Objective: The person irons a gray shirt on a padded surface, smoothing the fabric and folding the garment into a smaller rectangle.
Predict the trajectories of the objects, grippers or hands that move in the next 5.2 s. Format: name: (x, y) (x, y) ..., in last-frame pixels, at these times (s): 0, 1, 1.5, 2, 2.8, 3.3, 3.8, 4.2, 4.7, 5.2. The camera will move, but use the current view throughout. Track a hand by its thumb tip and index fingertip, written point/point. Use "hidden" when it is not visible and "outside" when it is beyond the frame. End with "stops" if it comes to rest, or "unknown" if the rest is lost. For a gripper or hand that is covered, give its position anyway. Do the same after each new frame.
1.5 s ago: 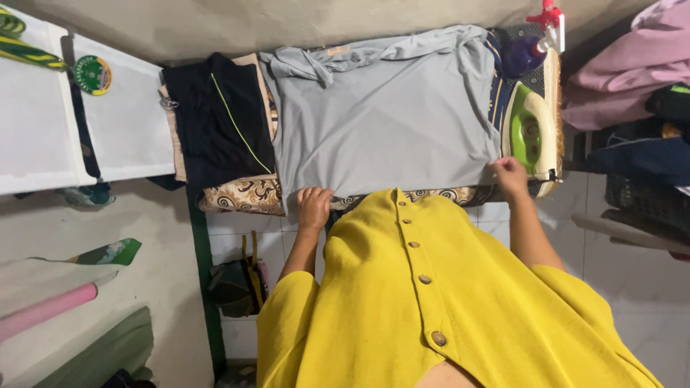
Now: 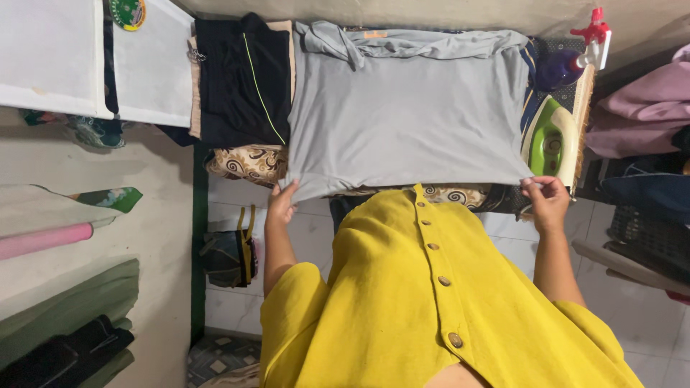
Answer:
green and cream iron: (551, 142) (551, 142) (545, 146) (455, 160) (502, 139) (487, 130) (441, 142) (437, 107) (412, 92) (393, 94)
left hand: (297, 180)/(290, 176) (298, 187)/(290, 187) (340, 172)/(327, 149) (341, 180)/(329, 146) (333, 174)/(327, 144) (335, 173)/(330, 145) (332, 172)/(327, 147) (329, 164)/(325, 143) (305, 105)/(293, 105) (297, 103)/(292, 108)
right hand: (527, 180)/(533, 177) (504, 197)/(510, 193) (548, 153)/(568, 146) (463, 169)/(477, 165) (510, 140)/(526, 145) (492, 133)/(508, 136) (448, 147)/(464, 144) (441, 108)/(457, 107) (416, 93)/(431, 92) (399, 97)/(412, 88)

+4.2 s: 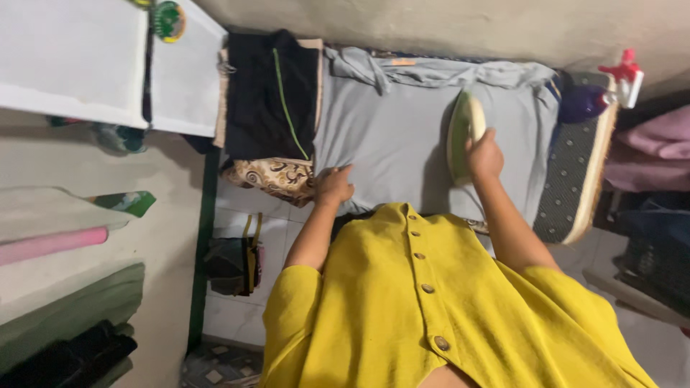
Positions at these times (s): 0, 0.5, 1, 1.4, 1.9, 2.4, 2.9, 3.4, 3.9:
green and cream iron: (466, 137) (440, 121) (422, 122) (399, 164) (380, 169) (355, 176) (356, 187) (371, 192) (403, 187)
left hand: (352, 187)/(348, 165) (329, 125)/(317, 124) (322, 124)/(316, 127) (319, 139)/(312, 138) (312, 137)/(301, 133) (324, 174)/(318, 178) (313, 182)/(312, 183) (313, 185)/(312, 186) (316, 186)/(315, 188)
right hand: (469, 139)/(485, 138) (445, 121)/(460, 121) (427, 125)/(441, 117) (419, 168)/(424, 156) (399, 172)/(401, 159) (366, 176)/(368, 169) (367, 194)/(365, 182) (384, 205)/(383, 188) (420, 198)/(420, 186)

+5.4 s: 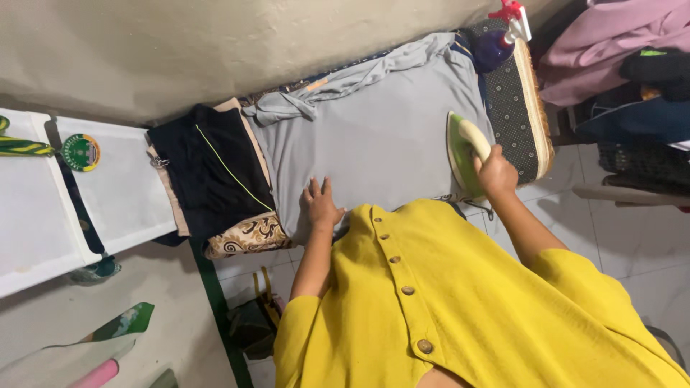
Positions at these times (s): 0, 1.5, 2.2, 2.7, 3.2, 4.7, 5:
green and cream iron: (470, 153) (402, 120) (373, 151) (355, 143) (340, 144) (311, 186) (295, 168)
left hand: (346, 210)/(326, 177) (339, 211)/(322, 179) (318, 220)/(304, 188) (312, 216)/(303, 186) (294, 173)/(285, 165) (240, 144)/(238, 138) (299, 213)/(291, 203)
right hand: (475, 158)/(493, 154) (401, 124)/(417, 122) (376, 156)/(391, 149) (359, 145)/(373, 139) (341, 144)/(355, 137) (319, 195)/(315, 178) (299, 175)/(304, 161)

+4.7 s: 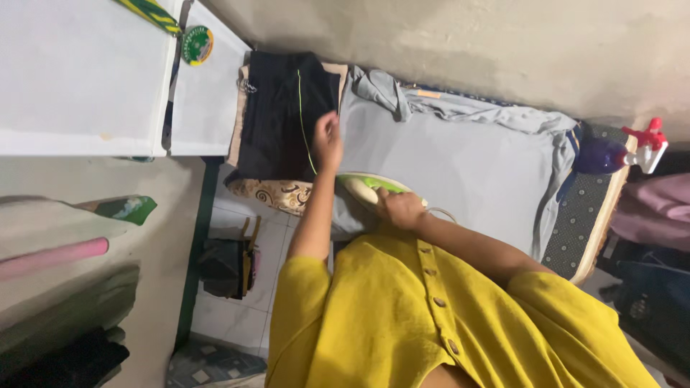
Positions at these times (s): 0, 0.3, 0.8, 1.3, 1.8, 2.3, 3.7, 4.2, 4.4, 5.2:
gray shirt: (451, 167) (451, 167) (460, 179) (460, 178) (463, 184) (460, 187) (467, 175) stops
green and cream iron: (376, 193) (372, 169) (478, 235) (433, 238) (409, 242) (491, 250) (551, 208) (541, 191) (531, 198) (502, 175)
left hand: (335, 120)/(334, 113) (352, 211)/(349, 198) (346, 222)/(333, 210) (338, 211)/(330, 212) (337, 211)/(330, 213) (334, 210)/(328, 212) (404, 195)/(409, 164) (404, 193)/(408, 165) (405, 192)/(409, 164) (386, 210)/(377, 179)
right hand: (379, 206)/(383, 187) (372, 178)/(383, 167) (494, 248)/(498, 232) (449, 249)/(446, 234) (432, 249)/(427, 239) (512, 267)/(510, 250) (556, 206)/(569, 217) (549, 189)/(565, 197) (537, 201)/(552, 208) (505, 180)/(521, 181)

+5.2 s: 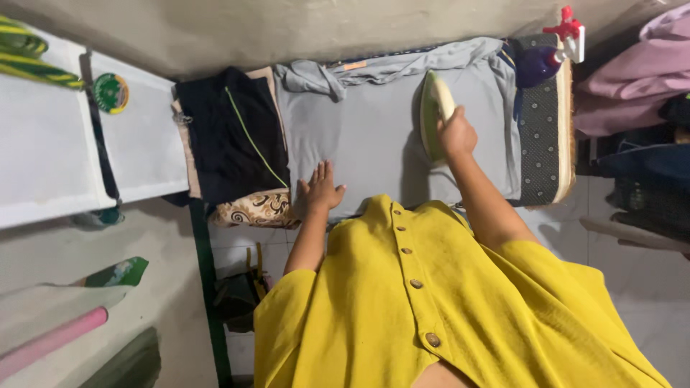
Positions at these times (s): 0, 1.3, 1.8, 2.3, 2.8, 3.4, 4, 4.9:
gray shirt: (396, 131) (396, 131) (396, 131) (396, 131) (396, 131) (404, 131) (405, 132) (405, 143)
green and cream iron: (437, 116) (394, 134) (432, 133) (489, 140) (512, 161) (510, 178) (381, 196) (446, 188)
left hand: (344, 187)/(326, 160) (341, 185)/(324, 163) (341, 184)/(322, 161) (339, 183)/(321, 160) (339, 183)/(322, 160) (309, 206)/(297, 196) (305, 198)/(297, 205) (298, 201)/(289, 203)
right hand: (441, 120)/(456, 116) (399, 142)/(411, 128) (438, 136)/(452, 127) (495, 145)/(513, 140) (519, 168)/(538, 164) (527, 188)/(540, 175) (397, 199)/(392, 191) (468, 190)/(463, 175)

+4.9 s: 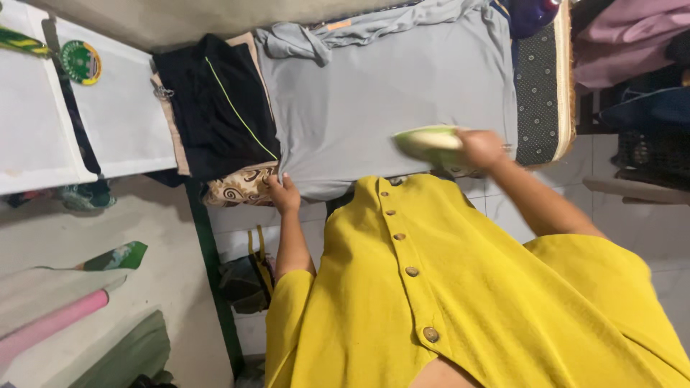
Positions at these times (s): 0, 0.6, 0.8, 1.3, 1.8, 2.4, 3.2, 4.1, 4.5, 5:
gray shirt: (390, 99) (393, 91) (389, 82) (385, 66) (374, 45) (370, 53) (366, 55) (368, 52) (365, 54) (362, 52)
green and cream iron: (437, 147) (550, 123) (555, 122) (555, 122) (555, 122) (555, 122) (555, 122) (388, 129) (388, 131) (371, 124)
left hand: (285, 171)/(277, 173) (311, 190)/(308, 186) (288, 157)/(293, 153) (287, 116)/(287, 101) (314, 141)/(317, 137) (334, 144)/(330, 140) (345, 158)/(340, 164) (339, 155)/(332, 153) stops
right hand: (459, 146)/(453, 130) (554, 123)/(591, 113) (516, 139)/(528, 143) (503, 97)/(505, 101) (490, 92)/(486, 102) (365, 132)/(362, 131) (508, 99)/(555, 80) (396, 135)/(407, 124) (397, 137)/(406, 122) (378, 129)/(386, 115)

